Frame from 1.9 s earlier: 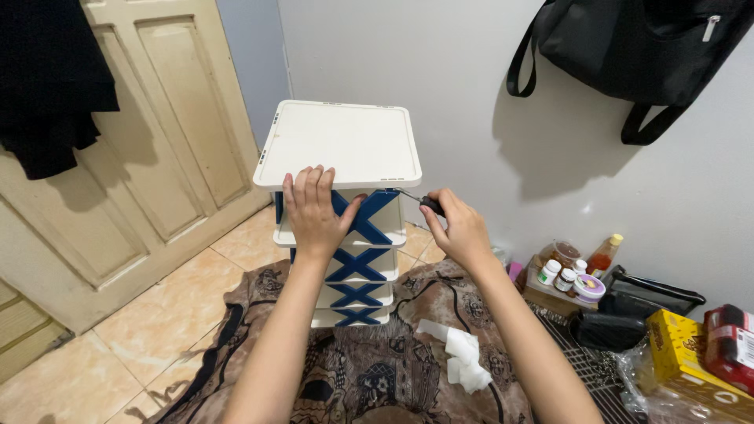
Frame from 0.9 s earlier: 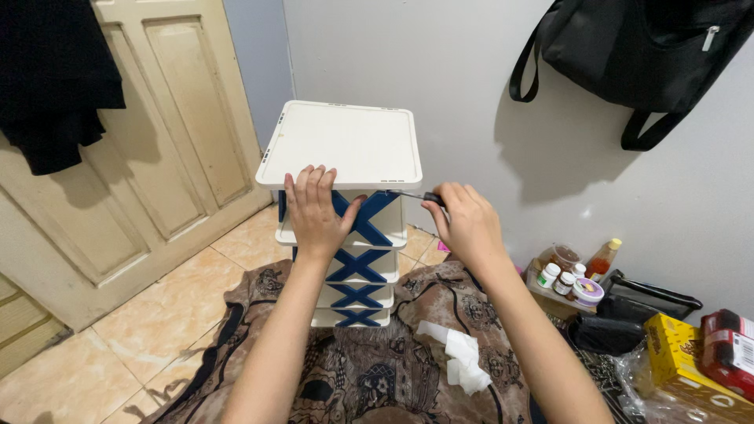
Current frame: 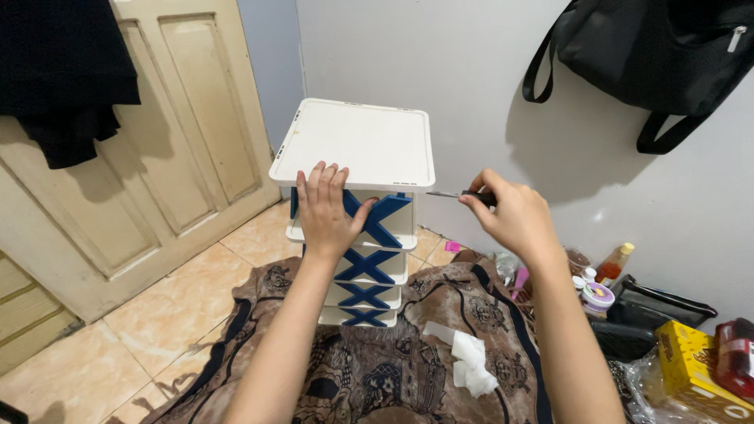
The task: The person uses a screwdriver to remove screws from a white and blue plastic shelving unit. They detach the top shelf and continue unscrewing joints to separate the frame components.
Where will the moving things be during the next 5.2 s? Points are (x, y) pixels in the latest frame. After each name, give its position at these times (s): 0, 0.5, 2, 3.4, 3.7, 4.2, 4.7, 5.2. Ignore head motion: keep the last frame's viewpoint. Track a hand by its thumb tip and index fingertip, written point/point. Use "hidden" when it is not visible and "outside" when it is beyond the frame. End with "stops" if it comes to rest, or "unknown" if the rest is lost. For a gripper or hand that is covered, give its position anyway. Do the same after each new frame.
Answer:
white and blue plastic shelving unit: (353, 207) (351, 209) (366, 231) (325, 220) (319, 219) (311, 223) (325, 224) (337, 221)
black-handled screwdriver: (464, 197) (450, 189) (466, 238) (353, 154) (341, 155) (419, 169) (421, 250) (421, 235)
left hand: (372, 201)/(344, 171) (369, 202)/(340, 171) (295, 238)/(304, 221) (323, 193)/(324, 209) (304, 188)/(310, 204) (289, 188)/(296, 195) (304, 185)/(314, 198) (317, 182)/(322, 193)
right hand: (463, 200)/(479, 197) (452, 192)/(457, 187) (462, 235)/(451, 219) (364, 174)/(364, 147) (355, 176)/(353, 152) (389, 173)/(395, 161) (428, 260)/(432, 253) (424, 243)/(431, 233)

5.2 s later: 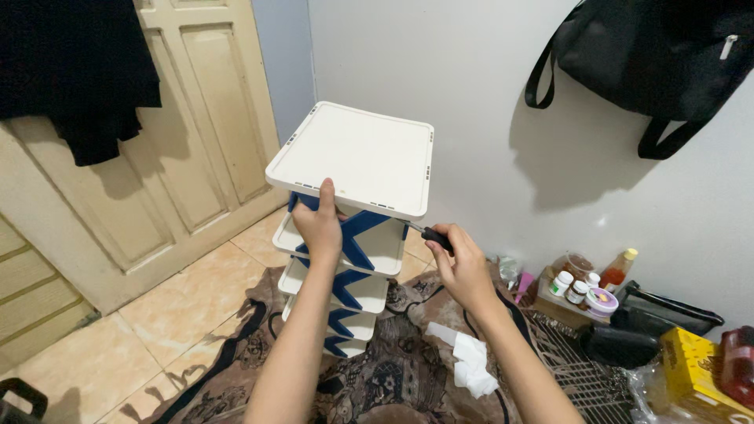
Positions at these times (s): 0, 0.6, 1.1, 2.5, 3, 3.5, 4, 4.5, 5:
white and blue plastic shelving unit: (346, 219) (362, 221) (364, 220) (353, 221) stops
black-handled screwdriver: (426, 233) (437, 248) (441, 244) (444, 248) (438, 237) (438, 233) (433, 231) (436, 221) (438, 220)
left hand: (328, 181)/(332, 192) (341, 182)/(348, 196) (346, 180)/(315, 182) (340, 180)/(341, 189) stops
right hand: (429, 242)/(436, 232) (440, 258)/(450, 247) (444, 255)/(452, 245) (451, 258)/(463, 252) (445, 249)/(455, 243) (438, 238)/(444, 232) (436, 240)/(444, 231) (442, 232)/(452, 220) (445, 230)/(451, 220)

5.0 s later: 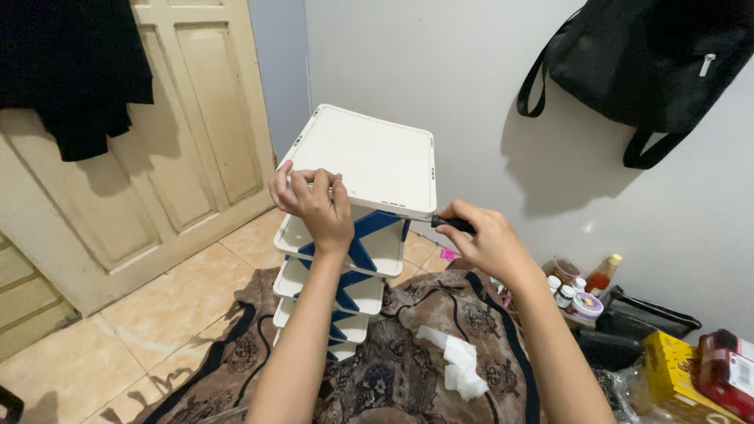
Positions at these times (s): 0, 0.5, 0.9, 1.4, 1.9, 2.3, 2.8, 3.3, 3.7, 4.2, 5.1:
white and blue plastic shelving unit: (348, 219) (346, 219) (349, 220) (348, 218) (356, 223) (361, 220) (361, 217) (365, 218) (351, 217) (337, 220) (315, 248)
black-handled screwdriver: (435, 220) (434, 220) (436, 224) (436, 219) (450, 233) (456, 192) (423, 245) (484, 226) (451, 179) (438, 152) (415, 185)
left hand: (339, 177)/(336, 187) (340, 178)/(338, 186) (340, 178)/(339, 186) (340, 178)/(337, 186) (351, 177)/(349, 185) (354, 177)/(353, 184) (363, 178)/(360, 182) (367, 178)/(362, 183) (358, 177)/(348, 177) (268, 177)/(283, 156) (336, 209)/(321, 198)
right hand: (441, 230)/(447, 220) (439, 230)/(449, 223) (439, 233)/(447, 228) (438, 226)/(446, 218) (455, 241)/(459, 230) (462, 203)/(452, 198) (426, 261)/(432, 241) (471, 227)/(473, 228) (420, 185)/(431, 176) (411, 163)/(420, 160) (403, 182)/(401, 185)

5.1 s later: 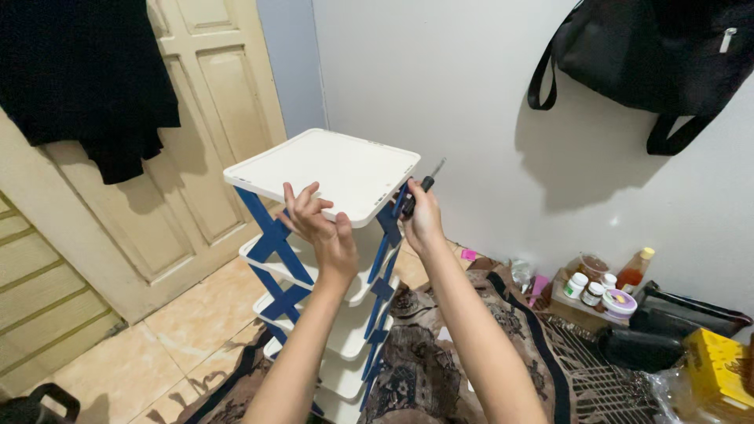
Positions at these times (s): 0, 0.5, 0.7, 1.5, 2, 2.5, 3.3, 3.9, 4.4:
white and blue plastic shelving unit: (326, 250) (312, 253) (311, 253) (311, 250) (310, 250) (335, 241) (346, 227) (340, 225) (350, 222)
black-handled screwdriver: (425, 184) (419, 194) (411, 193) (394, 203) (425, 187) (432, 188) (411, 214) (397, 214) (406, 210)
left hand: (339, 211)/(327, 201) (333, 211)/(292, 204) (333, 209)/(291, 206) (333, 207)/(293, 200) (328, 208)/(289, 202) (333, 193)/(305, 170) (273, 185)/(285, 173) (262, 181)/(277, 170) (278, 172)/(288, 160)
right hand: (413, 182)/(411, 185) (421, 203)/(423, 190) (416, 202)/(416, 186) (393, 217)/(397, 209) (408, 194)/(411, 200) (410, 186)/(411, 183) (375, 221)/(388, 224) (362, 220)/(376, 224) (374, 214)/(387, 217)

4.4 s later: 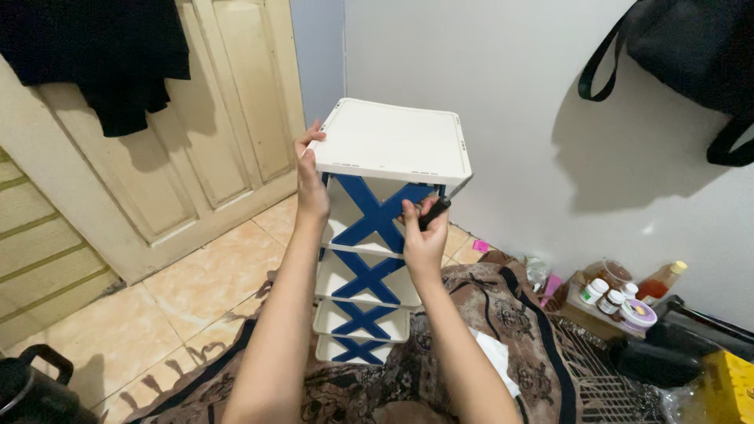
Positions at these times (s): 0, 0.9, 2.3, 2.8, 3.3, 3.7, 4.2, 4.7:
white and blue plastic shelving unit: (379, 212) (367, 211) (366, 211) (366, 217) (362, 213) stops
black-handled screwdriver: (443, 204) (391, 218) (380, 182) (383, 182) (380, 184) (378, 183) (375, 176) (371, 173)
left hand: (305, 149)/(316, 136) (351, 200)/(351, 207) (352, 199)/(353, 200) (362, 199)/(294, 162) (367, 188)/(319, 154) (362, 182)/(308, 148) (358, 184)/(310, 157) (358, 184)/(311, 157)
right hand: (406, 205)/(420, 210) (389, 225)/(394, 212) (389, 188)/(376, 169) (380, 192)/(372, 160) (382, 193)/(384, 175) (379, 192)/(381, 175) (378, 183)/(378, 171) (370, 182)/(374, 169)

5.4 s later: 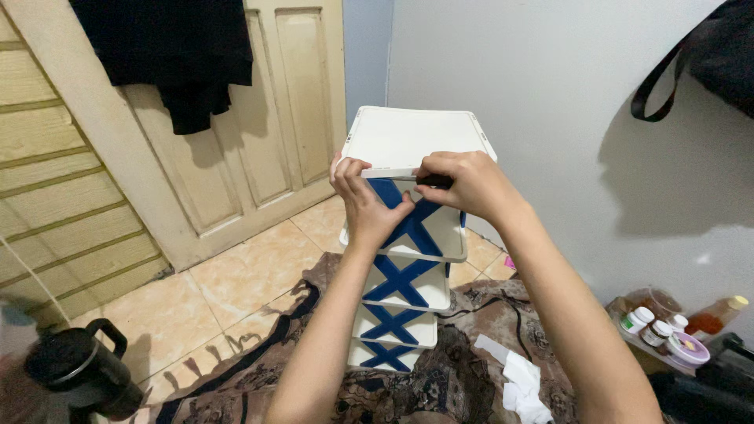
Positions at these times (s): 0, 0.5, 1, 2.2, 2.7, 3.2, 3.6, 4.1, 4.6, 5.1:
black-handled screwdriver: (423, 180) (422, 181) (421, 177) (418, 166) (409, 165) (427, 193) (423, 192) (420, 194) (425, 189) (432, 190)
right hand: (420, 188)/(423, 178) (422, 189)/(425, 178) (419, 186)/(423, 175) (402, 176)/(420, 166) (401, 164)/(418, 155) (425, 202)/(431, 187) (421, 201)/(427, 188) (418, 201)/(421, 186) (426, 197)/(430, 186) (428, 200)/(436, 182)

